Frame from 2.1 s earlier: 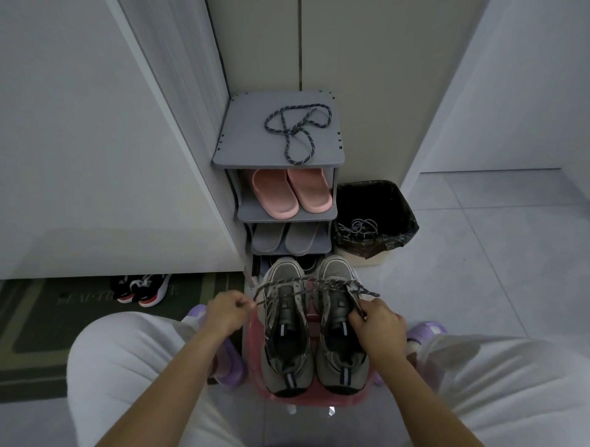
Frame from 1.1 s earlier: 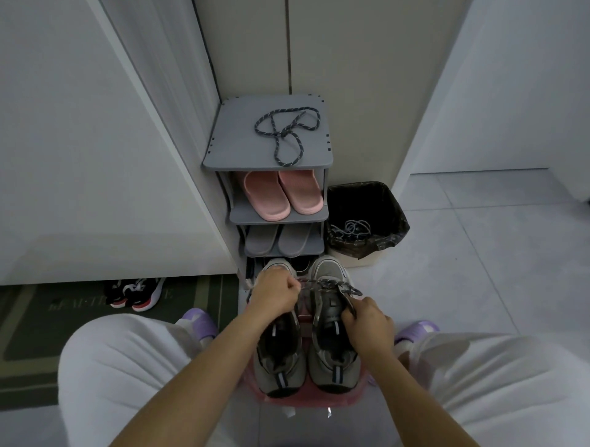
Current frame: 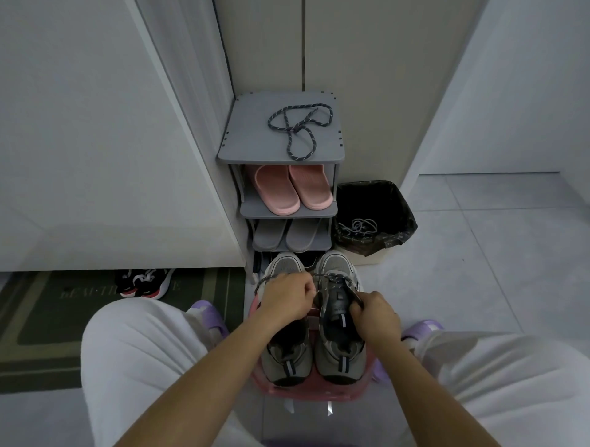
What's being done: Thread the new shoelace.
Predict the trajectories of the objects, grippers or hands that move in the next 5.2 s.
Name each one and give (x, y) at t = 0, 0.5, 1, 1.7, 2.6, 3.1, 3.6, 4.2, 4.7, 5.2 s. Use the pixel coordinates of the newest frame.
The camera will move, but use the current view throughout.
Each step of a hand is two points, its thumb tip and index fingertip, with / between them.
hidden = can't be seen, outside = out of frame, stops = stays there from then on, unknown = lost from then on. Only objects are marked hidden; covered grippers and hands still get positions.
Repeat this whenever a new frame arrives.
dark speckled shoelace: (327, 280) (326, 276) (313, 253) (315, 231) (322, 266) (323, 270) (324, 271) (333, 275) (338, 277) (333, 278)
left hand: (312, 287)/(313, 291) (302, 274)/(310, 263) (307, 240)/(303, 253) (272, 280)/(264, 287) (316, 265)/(312, 262) (318, 275)/(317, 273) (320, 278)/(316, 275) (330, 284)/(319, 273) (342, 288)/(325, 271) (338, 288)/(321, 272)
right hand: (355, 301)/(352, 306) (350, 277)/(362, 305) (311, 261)/(323, 265) (331, 211)/(332, 220) (341, 284)/(346, 296) (334, 282)/(330, 284) (333, 284)/(330, 286) (368, 281)/(367, 281) (355, 275)/(353, 275) (344, 276)/(343, 279)

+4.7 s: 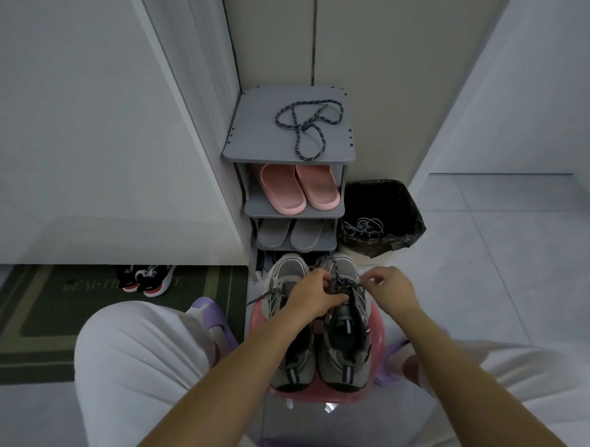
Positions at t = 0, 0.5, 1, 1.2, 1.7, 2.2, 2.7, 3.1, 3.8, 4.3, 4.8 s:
dark speckled shoelace: (345, 281) (339, 282) (354, 285) (344, 284) (358, 288) (354, 288) (383, 277) (364, 283) (359, 284) stops
left hand: (349, 294)/(331, 275) (344, 293)/(327, 276) (345, 294)/(323, 268) (345, 294)/(322, 270) (342, 293)/(322, 270) (310, 285)/(307, 291) (388, 290)/(384, 294) (347, 284)/(341, 290) (348, 296)/(352, 288) (353, 297)/(351, 288) (354, 298)/(351, 288)
right hand: (363, 280)/(360, 280) (351, 281)/(350, 284) (376, 294)/(380, 287) (356, 282)/(358, 281) (429, 305)/(419, 300) (429, 309)/(432, 313) (401, 266)/(399, 271) (409, 275)/(415, 275) (372, 285)/(370, 288) (373, 280)/(369, 284) (365, 286)/(362, 290)

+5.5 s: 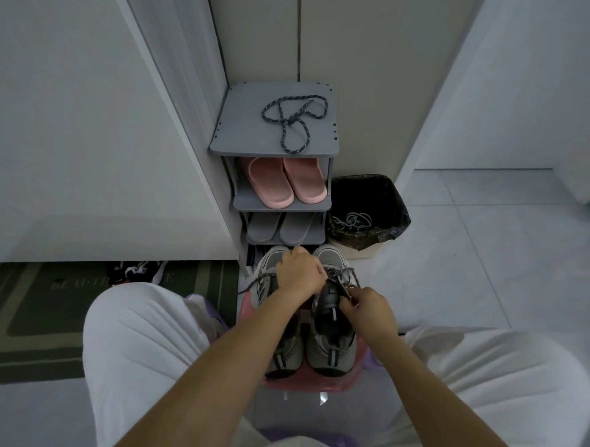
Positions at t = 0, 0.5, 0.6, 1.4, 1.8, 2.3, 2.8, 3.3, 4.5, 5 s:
dark speckled shoelace: (339, 275) (315, 274) (315, 274) (324, 275) (315, 276) (316, 275) (320, 275) (315, 253) (315, 260) (320, 265)
left hand: (321, 270)/(323, 275) (252, 290)/(248, 293) (259, 279)/(251, 290) (294, 277)/(287, 294) (271, 284)/(271, 294) (265, 300)/(267, 302) (292, 268)/(293, 273) (300, 240)/(302, 244) (312, 270)/(309, 268) (317, 275)/(313, 272)
right hand: (341, 297)/(347, 307) (341, 299)/(342, 298) (341, 300)/(340, 292) (339, 300)/(354, 278) (340, 301)/(345, 277) (339, 302)/(345, 278) (338, 266)/(342, 270) (325, 242)/(328, 247) (328, 279)/(328, 283) (326, 280)/(323, 277)

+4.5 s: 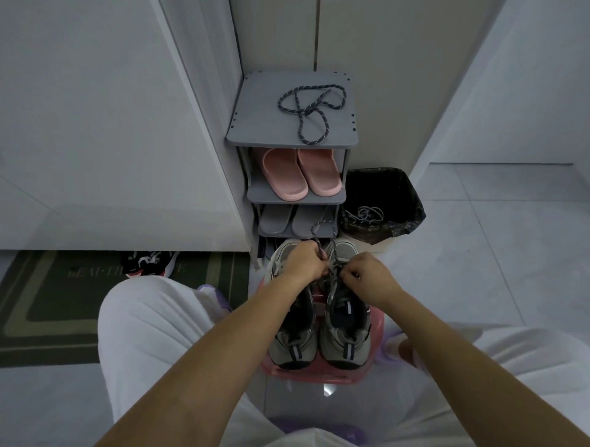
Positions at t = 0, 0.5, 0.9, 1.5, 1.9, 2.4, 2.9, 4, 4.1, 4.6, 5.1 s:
dark speckled shoelace: (330, 253) (335, 258) (335, 258) (344, 266) (353, 271) (335, 262) (351, 270) (356, 276) (357, 276) (362, 275) (360, 259)
left hand: (327, 264)/(325, 261) (332, 269)/(329, 265) (343, 274)/(334, 265) (340, 284)/(332, 270) (339, 284)/(330, 266) (339, 286)/(322, 256) (338, 285)/(331, 252) (336, 283)/(328, 265) (336, 283)/(329, 267) (336, 284)/(333, 272) (335, 264)/(333, 265)
right hand: (344, 272)/(343, 277) (341, 274)/(338, 270) (340, 274)/(340, 274) (366, 266)/(364, 272) (408, 280)/(408, 293) (344, 269)/(350, 265) (388, 266)/(389, 274) (390, 286)/(388, 294) (393, 284)/(390, 292) (402, 287)/(403, 294) (393, 254)/(393, 260)

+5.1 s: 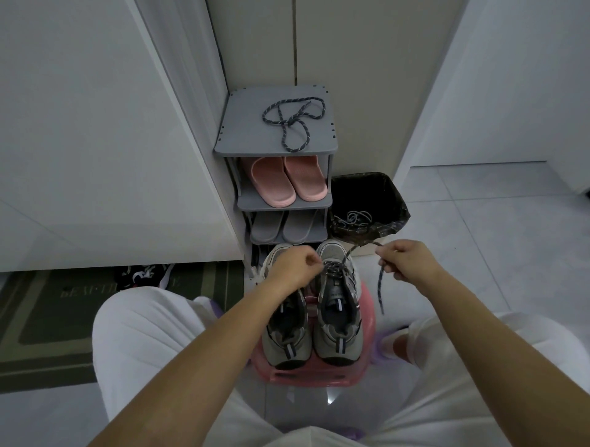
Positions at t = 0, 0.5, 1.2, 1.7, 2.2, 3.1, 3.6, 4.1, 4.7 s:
dark speckled shoelace: (347, 257) (359, 257) (352, 261) (351, 261) (352, 262) (334, 269) (330, 271) (340, 270) (327, 273)
left hand: (323, 263)/(321, 265) (350, 273)/(347, 274) (355, 287)/(343, 278) (343, 293)/(343, 274) (346, 283)/(343, 274) (289, 268)/(287, 276) (285, 266)/(280, 269) (326, 270)/(326, 274) (290, 279)/(277, 297)
right hand: (377, 250)/(377, 256) (380, 237)/(379, 242) (357, 269)/(358, 277) (359, 271)/(361, 279) (352, 275)/(358, 286) (344, 284)/(359, 273) (344, 284)/(352, 260) (345, 285)/(357, 267) (340, 283)/(348, 270)

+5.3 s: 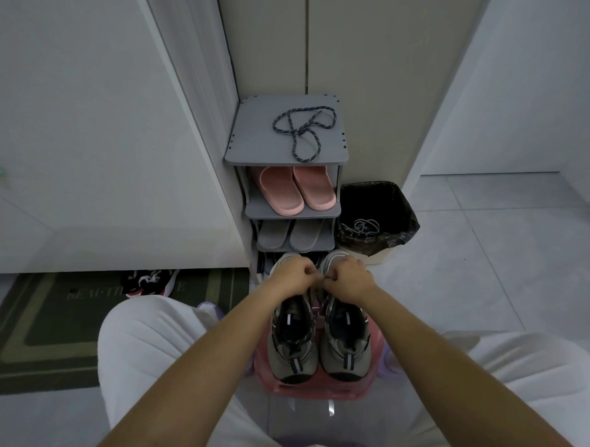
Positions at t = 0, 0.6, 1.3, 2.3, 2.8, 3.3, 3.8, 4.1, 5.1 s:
dark speckled shoelace: (323, 279) (338, 272) (333, 269) (336, 270) (333, 271) (333, 272) (333, 273) (334, 274) (347, 280)
left hand: (321, 275)/(315, 281) (321, 281)/(318, 284) (325, 274)/(321, 270) (320, 279)/(321, 284) (319, 284)/(322, 284) (323, 285)/(327, 283) (313, 274)/(312, 284) (320, 282)/(320, 288) (335, 289)/(326, 281)
right hand: (321, 278)/(331, 284) (338, 242)/(337, 243) (341, 285)/(342, 296) (345, 288)/(345, 296) (341, 288)/(337, 284) (338, 291)/(333, 289) (336, 292)/(334, 290) (334, 292)/(332, 290) (389, 274)/(384, 281)

